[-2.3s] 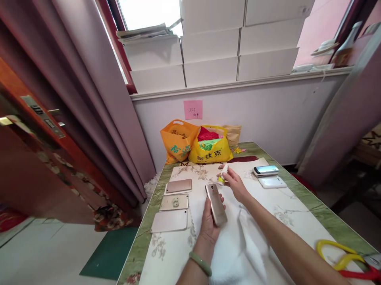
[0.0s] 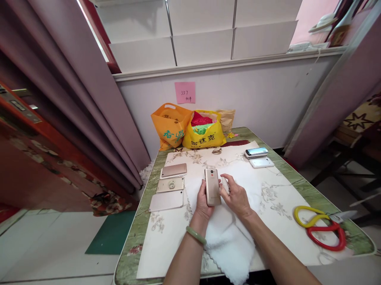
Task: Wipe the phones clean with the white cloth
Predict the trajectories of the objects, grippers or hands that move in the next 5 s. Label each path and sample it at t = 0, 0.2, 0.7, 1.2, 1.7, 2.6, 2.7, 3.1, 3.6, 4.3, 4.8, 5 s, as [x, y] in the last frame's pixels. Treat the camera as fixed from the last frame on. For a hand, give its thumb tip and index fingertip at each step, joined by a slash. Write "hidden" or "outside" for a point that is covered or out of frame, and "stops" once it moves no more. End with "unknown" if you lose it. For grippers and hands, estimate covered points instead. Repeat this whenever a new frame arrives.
small spray bottle: [225, 186] [224, 190] [225, 194] [226, 195] [226, 185] [227, 185] [228, 189] [229, 184] [214, 156] stops
right hand: [223, 187]/[221, 177] [222, 192]/[220, 179] [222, 197]/[219, 184] [223, 196]/[220, 184] [224, 186]/[223, 175] [225, 186]/[224, 176] [225, 189]/[224, 177] [228, 184]/[229, 171] [211, 156]/[214, 153] [222, 155]/[224, 150] [228, 195]/[239, 194] [241, 196]/[242, 198]

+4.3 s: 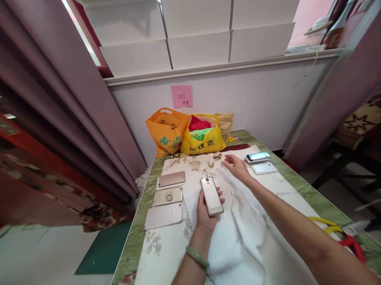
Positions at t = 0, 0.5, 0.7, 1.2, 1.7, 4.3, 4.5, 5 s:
gold keypad phone: [211, 196] [213, 196] [214, 199] [220, 203] [219, 198] [217, 196] stops
white cloth: [238, 236] [238, 236] [237, 245] [239, 251] [238, 245] [236, 248] stops
left hand: [203, 191]/[212, 185] [205, 191]/[213, 186] [206, 192]/[215, 188] [213, 196]/[224, 194] [213, 195]/[223, 194] [210, 198]/[217, 195] [212, 197]/[219, 193] [209, 200]/[215, 196]
right hand: [223, 162]/[225, 157] [232, 207]/[243, 206] [246, 208]/[247, 211] [236, 205]/[236, 204] [224, 228]/[216, 208] [219, 233]/[211, 212] [215, 205]/[211, 188] [218, 227]/[210, 207]

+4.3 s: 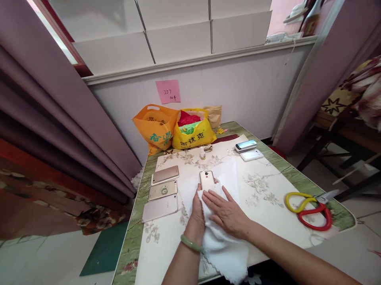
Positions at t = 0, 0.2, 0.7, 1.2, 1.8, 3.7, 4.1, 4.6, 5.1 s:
gold keypad phone: [208, 184] [208, 184] [209, 184] [209, 186] [206, 187] [205, 193] [201, 192] [204, 193] [204, 185]
right hand: [211, 216]/[202, 199] [207, 193]/[202, 178] [209, 211]/[201, 194] [213, 217]/[202, 201] [218, 215]/[207, 204] [213, 189]/[213, 175] [213, 215]/[210, 196] [222, 201]/[217, 198] [204, 209]/[204, 207]

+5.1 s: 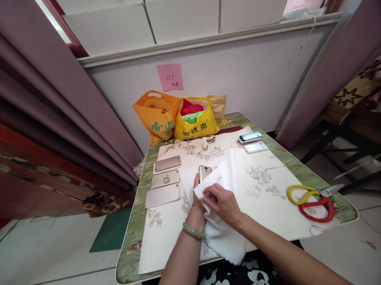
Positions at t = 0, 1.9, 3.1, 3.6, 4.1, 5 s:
gold keypad phone: [205, 175] [209, 176] [210, 179] [210, 189] [209, 184] [212, 170]
white cloth: [224, 216] [224, 219] [228, 216] [235, 208] [240, 198] [227, 195]
left hand: [199, 176]/[206, 171] [205, 177]/[213, 176] [200, 174]/[214, 173] [210, 177]/[215, 178] [204, 174]/[214, 169] [206, 169]/[218, 168]
right hand: [205, 198]/[205, 195] [203, 191]/[203, 193] [209, 193]/[210, 194] [217, 166]/[216, 168] [231, 169]/[230, 173] [209, 184]/[207, 183]

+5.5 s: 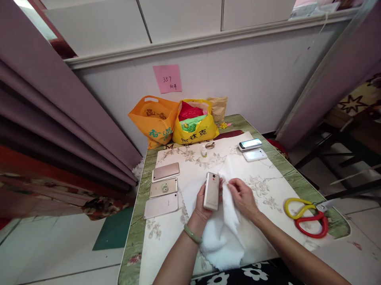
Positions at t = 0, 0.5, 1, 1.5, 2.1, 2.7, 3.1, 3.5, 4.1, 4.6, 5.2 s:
gold keypad phone: [212, 191] [203, 190] [207, 191] [206, 186] stops
small spray bottle: [204, 151] [204, 151] [205, 154] [220, 181] [218, 186] [230, 185] [223, 186] [222, 184] [209, 155] [207, 153] [205, 151]
white cloth: [224, 223] [231, 228] stops
left hand: [208, 182]/[217, 179] [199, 181]/[203, 178] [197, 181]/[204, 174] [199, 178]/[211, 174] [199, 178]/[210, 178] [199, 178]/[211, 173] [202, 180]/[211, 175] [201, 180]/[211, 175] [199, 178]/[210, 175] [199, 178]/[209, 174] [201, 176]/[211, 172]
right hand: [230, 184]/[229, 186] [230, 161]/[228, 159] [202, 154]/[203, 153] [218, 186]/[217, 169] [218, 189]/[215, 177] [230, 180]/[217, 169] [220, 191]/[217, 175] [221, 189]/[219, 176] [208, 154]/[207, 150] [202, 151]/[201, 143] [255, 179]/[262, 187]

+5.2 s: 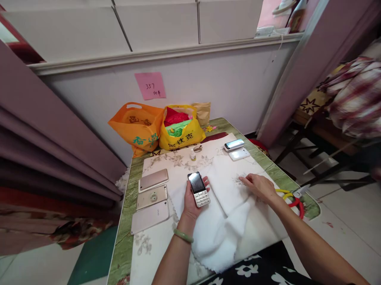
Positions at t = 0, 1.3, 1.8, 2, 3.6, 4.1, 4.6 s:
gold keypad phone: [198, 189] [199, 197] [199, 206] [200, 201] [202, 190] [203, 202] [199, 193]
white cloth: [220, 223] [218, 245] [216, 238] [217, 239] [216, 238] [217, 230] [217, 237]
left hand: [191, 181]/[200, 176] [195, 188]/[207, 188] [198, 189]/[209, 187] [197, 189]/[209, 186] [200, 192]/[205, 194] [201, 192]/[208, 186] [193, 190]/[205, 186]
right hand: [241, 177]/[248, 184] [206, 193]/[205, 189] [202, 206]/[197, 190] [206, 206]/[201, 189] [206, 218]/[196, 209] [211, 189]/[205, 178] [209, 228]/[199, 216]

